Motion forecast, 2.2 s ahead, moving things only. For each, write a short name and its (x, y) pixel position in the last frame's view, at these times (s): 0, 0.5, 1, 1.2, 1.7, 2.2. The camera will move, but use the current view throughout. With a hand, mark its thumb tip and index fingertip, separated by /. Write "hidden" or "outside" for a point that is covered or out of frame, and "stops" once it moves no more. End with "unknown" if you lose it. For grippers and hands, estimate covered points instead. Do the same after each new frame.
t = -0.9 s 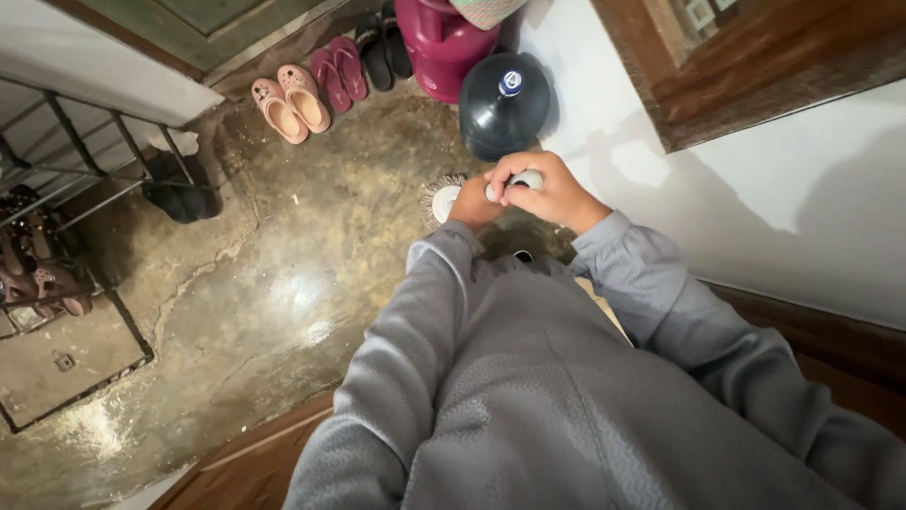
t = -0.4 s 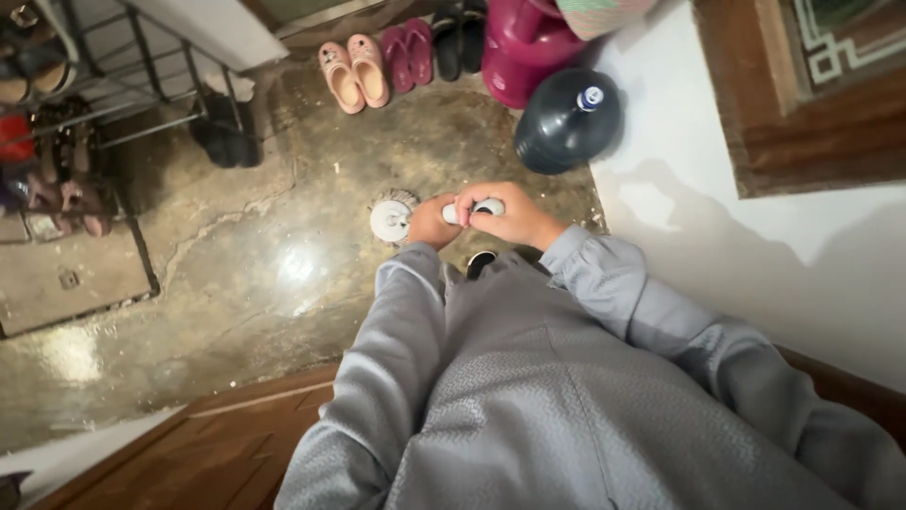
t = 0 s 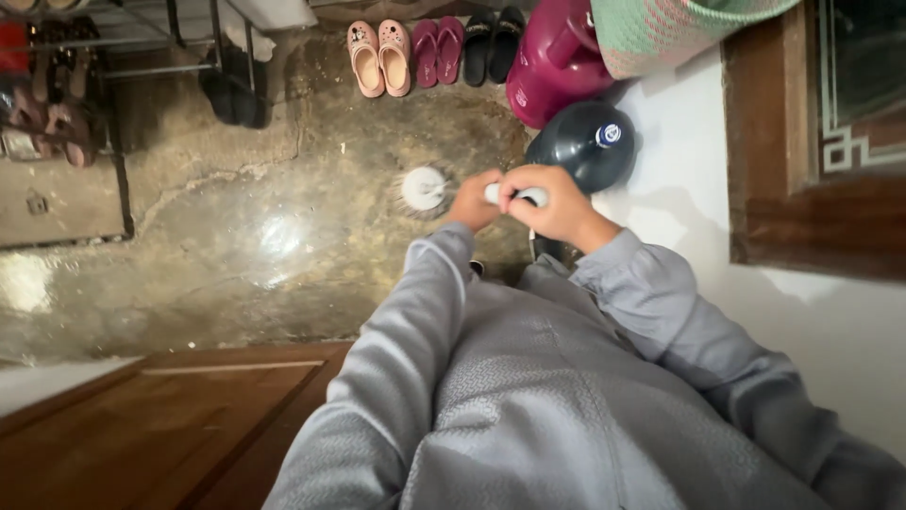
spin mop with round white head: (426, 190) (437, 184) (413, 323) (420, 327) (482, 205) (444, 178)
left hand: (512, 205)/(505, 192) (523, 175)/(510, 168) (451, 274)/(445, 276) (454, 281)/(446, 282) (527, 173)/(518, 158) (506, 159)/(494, 144)
right hand: (511, 206)/(506, 204) (552, 179)/(547, 181) (467, 295)/(464, 300) (464, 315)/(458, 318) (531, 200)/(523, 200) (512, 159)/(507, 159)

